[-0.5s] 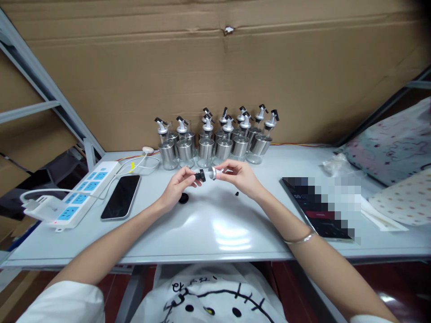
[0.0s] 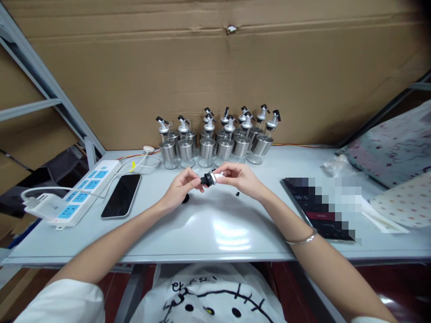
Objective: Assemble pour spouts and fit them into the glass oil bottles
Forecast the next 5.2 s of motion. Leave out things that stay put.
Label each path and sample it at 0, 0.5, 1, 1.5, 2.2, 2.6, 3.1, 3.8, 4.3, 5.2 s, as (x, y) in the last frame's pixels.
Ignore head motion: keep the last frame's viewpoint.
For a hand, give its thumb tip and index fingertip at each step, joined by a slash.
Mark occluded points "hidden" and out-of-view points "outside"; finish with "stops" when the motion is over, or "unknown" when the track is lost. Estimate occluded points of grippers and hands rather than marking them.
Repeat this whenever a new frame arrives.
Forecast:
silver pour spout body: (215, 178) (213, 180) (211, 180) (210, 180) (208, 180) (208, 185) (205, 189) (204, 180) (199, 182) (206, 188)
black ribbed stopper: (207, 180) (205, 180) (206, 181) (206, 180) (206, 182) (207, 188) (205, 192) (205, 187) (198, 190) (202, 196)
left hand: (202, 178)/(195, 182) (201, 178)/(210, 174) (203, 181)/(209, 180) (204, 178)/(207, 183) (203, 184)/(202, 184) (207, 192)/(202, 195) (202, 199)/(196, 197) (200, 192)/(200, 186) (207, 193)/(204, 186) (211, 201)/(206, 195)
right hand: (214, 180)/(214, 175) (214, 181)/(213, 176) (214, 184)/(213, 178) (212, 183)/(212, 180) (208, 187)/(204, 181) (211, 195)/(211, 187) (210, 200)/(210, 193) (208, 194)/(209, 185) (214, 181)/(211, 178) (217, 181)/(222, 184)

